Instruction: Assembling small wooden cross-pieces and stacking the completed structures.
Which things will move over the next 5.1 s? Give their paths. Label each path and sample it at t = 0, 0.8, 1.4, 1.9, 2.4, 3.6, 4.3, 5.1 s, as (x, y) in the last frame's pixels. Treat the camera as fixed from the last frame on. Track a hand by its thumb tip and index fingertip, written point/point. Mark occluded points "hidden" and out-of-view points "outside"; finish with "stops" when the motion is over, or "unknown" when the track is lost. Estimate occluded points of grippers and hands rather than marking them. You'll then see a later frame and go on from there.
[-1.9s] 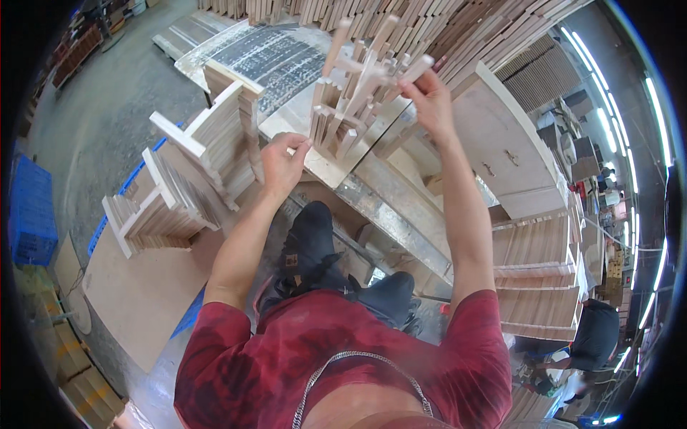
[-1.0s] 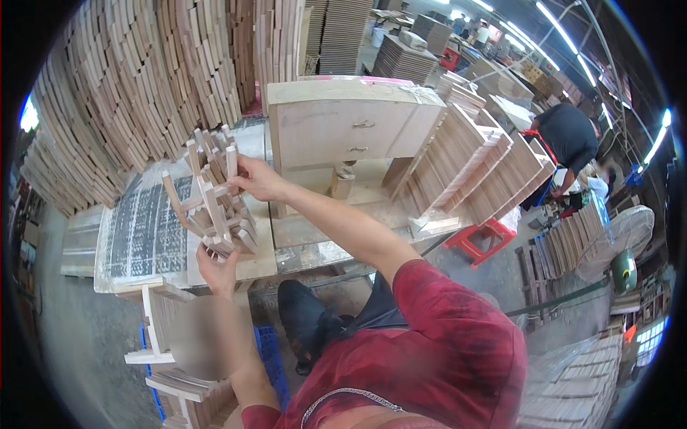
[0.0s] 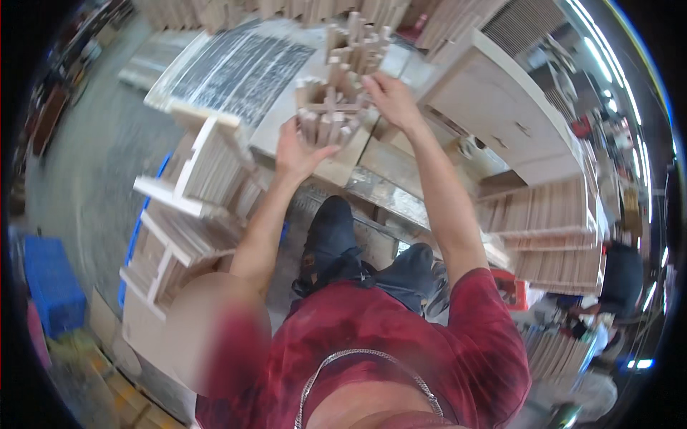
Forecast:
stack of nested wooden cross-pieces: (327, 113) (332, 108) (325, 111) (327, 66) outside outside (345, 66) (319, 54)
stack of nested wooden cross-pieces: (357, 51) (357, 51) (357, 51) (357, 51) (357, 49) (348, 67) (360, 125) (354, 119)
left hand: (334, 148)/(299, 118) (337, 141)/(301, 113) (326, 143)/(294, 118) (323, 131)/(290, 93) outside (211, 11)/outside (307, 73)/(308, 31) (253, 71)/(260, 55)
right hand: (364, 81)/(368, 84) (371, 83)/(379, 79) (363, 170)/(372, 154) (349, 141)/(363, 125) (352, 93)/(377, 82) (336, 101)/(366, 86) (351, 141)/(366, 109) (349, 137)/(367, 109)

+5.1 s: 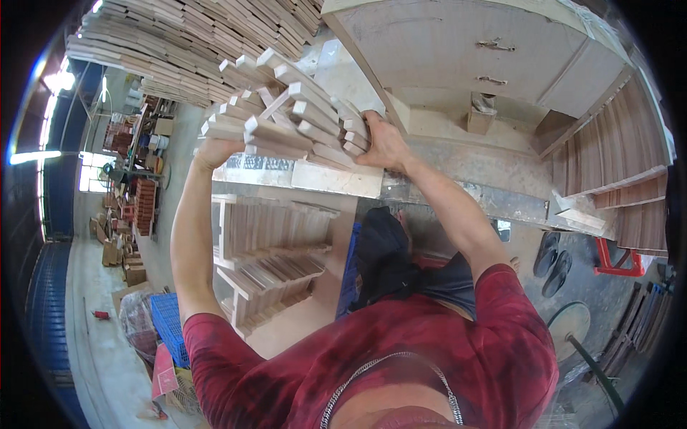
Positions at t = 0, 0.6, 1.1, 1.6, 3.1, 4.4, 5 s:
stack of nested wooden cross-pieces: (277, 105) (285, 113) (288, 107) (293, 109) (287, 104) (309, 100) (301, 102)
stack of nested wooden cross-pieces: (346, 137) (346, 144) (345, 144) (332, 156) (326, 149) (345, 150) (341, 148)
left hand: (245, 145)/(246, 127) (257, 143)/(261, 130) (268, 148)/(273, 126) (221, 136)/(220, 128) (296, 146)/(284, 126) (358, 164)/(318, 154) (356, 161)/(318, 157)
right hand: (359, 151)/(365, 115) (361, 158)/(366, 118) (359, 158)/(365, 119) (326, 126)/(342, 71) (329, 136)/(350, 89) (361, 161)/(374, 123) (366, 155)/(376, 131)

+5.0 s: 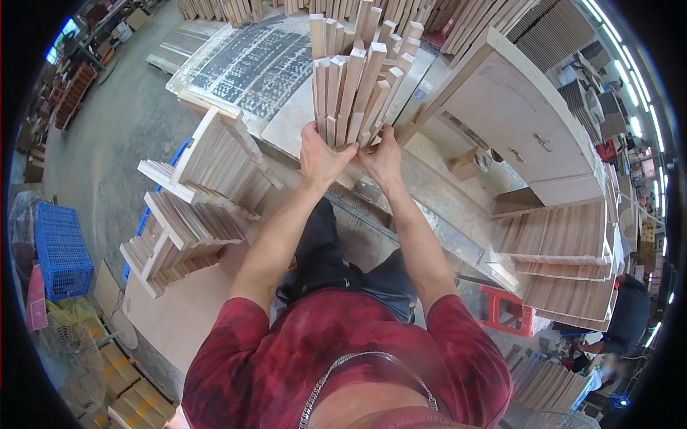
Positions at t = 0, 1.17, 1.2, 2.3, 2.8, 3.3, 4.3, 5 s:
stack of nested wooden cross-pieces: (360, 66) (365, 19) stops
stack of nested wooden cross-pieces: (349, 127) (357, 75) stops
H-shaped wooden piece: hidden hidden hidden (116, 88) (471, 326) (452, 266) (448, 245) (439, 219)
H-shaped wooden piece: hidden hidden hidden (606, 234) (487, 264) (452, 258) (445, 236) (440, 221)
left hand: (354, 146)/(317, 122) (354, 128)/(337, 106) (349, 148)/(336, 126) (125, 148)/(118, 148) (425, 333)/(432, 322) (429, 266)/(429, 262) (435, 252)/(437, 243) (430, 227)/(433, 224)
right hand: (359, 145)/(379, 130) (356, 148)/(372, 123) (358, 164)/(374, 138) (606, 257)/(613, 246) (477, 284)/(481, 276) (445, 286)/(444, 284) (448, 261)/(445, 257) (442, 252)/(457, 239)

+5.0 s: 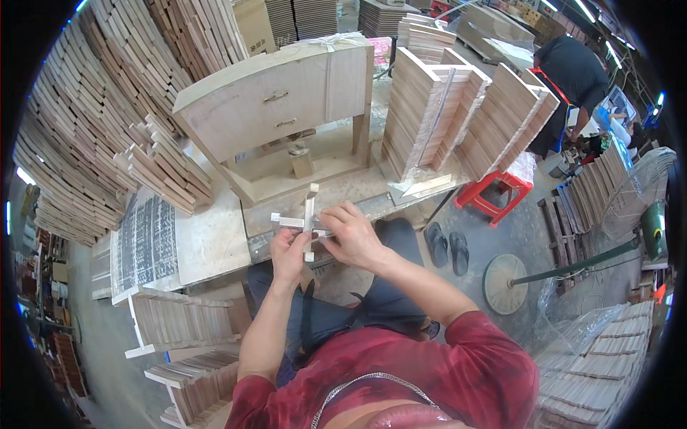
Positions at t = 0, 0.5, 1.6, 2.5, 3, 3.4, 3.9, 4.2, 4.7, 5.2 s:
H-shaped wooden piece: (309, 220) (320, 220) (318, 223) (298, 219) (297, 217) (317, 224) (330, 236) (330, 237) (320, 236) (315, 224)
H-shaped wooden piece: (297, 224) (305, 226) (304, 223) (306, 223) (305, 221) (324, 230) (316, 235) (315, 237) (309, 233) (303, 226)
left hand: (308, 232)/(310, 228) (319, 234)/(321, 233) (316, 238)/(318, 231) (297, 233)/(299, 230) (295, 230)/(296, 227) (312, 236)/(312, 230) (324, 247)/(323, 238) (324, 250)/(323, 242) (316, 245)/(315, 237) (312, 234)/(308, 228)
right hand: (327, 240)/(323, 220) (337, 237)/(326, 224) (332, 236)/(318, 227) (429, 199)/(423, 201) (431, 196)/(422, 194) (348, 221)/(346, 221) (326, 240)/(329, 242) (325, 240)/(328, 239) (321, 238)/(324, 238) (321, 226)/(328, 217)

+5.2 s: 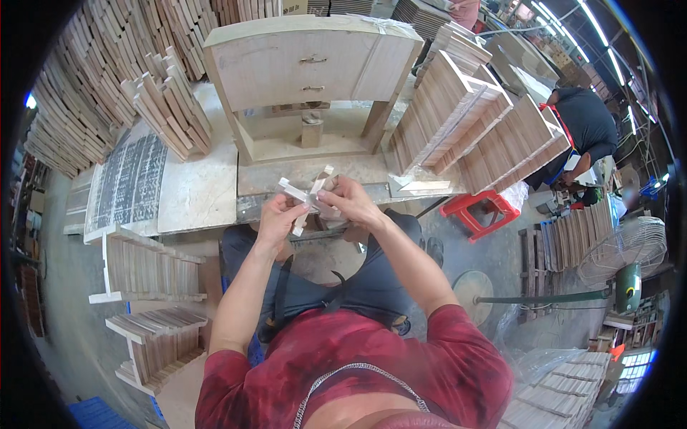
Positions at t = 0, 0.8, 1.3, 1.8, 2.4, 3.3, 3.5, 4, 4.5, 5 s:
H-shaped wooden piece: (312, 196) (315, 183) (315, 187) (302, 185) (317, 148) (198, 181) (230, 170) (279, 187) (288, 171) (289, 185)
H-shaped wooden piece: (301, 195) (303, 180) (299, 185) (309, 191) (312, 146) (201, 171) (230, 167) (287, 191) (280, 176) (281, 193)
left hand: (307, 205)/(304, 199) (311, 200)/(309, 184) (308, 204)/(307, 191) (295, 190)/(294, 182) (267, 191)/(267, 190) (199, 228)/(198, 224) (240, 238)/(236, 234) (266, 204)/(278, 210) (287, 198)/(287, 197) (292, 208)/(288, 195)
right hand: (319, 200)/(326, 193) (332, 208)/(320, 193) (328, 205)/(318, 189) (331, 217)/(335, 188) (333, 176)/(336, 160) (231, 177)/(225, 178) (258, 192)/(256, 168) (310, 205)/(302, 177) (314, 186)/(304, 186) (295, 197)/(294, 195)

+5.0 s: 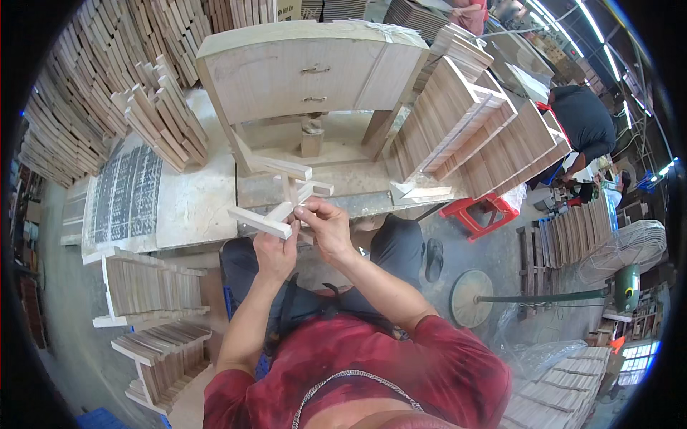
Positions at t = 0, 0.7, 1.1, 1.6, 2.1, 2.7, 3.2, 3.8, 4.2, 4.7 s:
H-shaped wooden piece: (292, 199) (282, 208) (293, 214) (295, 215) (274, 195) (282, 201) (222, 207) (196, 197) (196, 198) (201, 204)
H-shaped wooden piece: (283, 208) (290, 211) (301, 215) (304, 216) (281, 199) (275, 206) (231, 203) (194, 197) (192, 195) (198, 204)
left hand: (296, 223)/(291, 210) (292, 229)/(289, 234) (297, 234)/(293, 239) (297, 236)/(294, 240) (270, 217)/(278, 222) (274, 232)/(276, 231) (206, 246)/(199, 228) (192, 219)/(189, 225) (185, 225)/(177, 219) (110, 292)/(90, 292)
right hand: (298, 212)/(297, 210) (304, 225)/(298, 212) (307, 231)/(297, 221) (311, 230)/(301, 223) (449, 210)/(443, 212) (419, 194)/(400, 195) (248, 203)/(249, 195) (212, 200)/(223, 197) (286, 224)/(284, 206) (502, 97)/(501, 80)

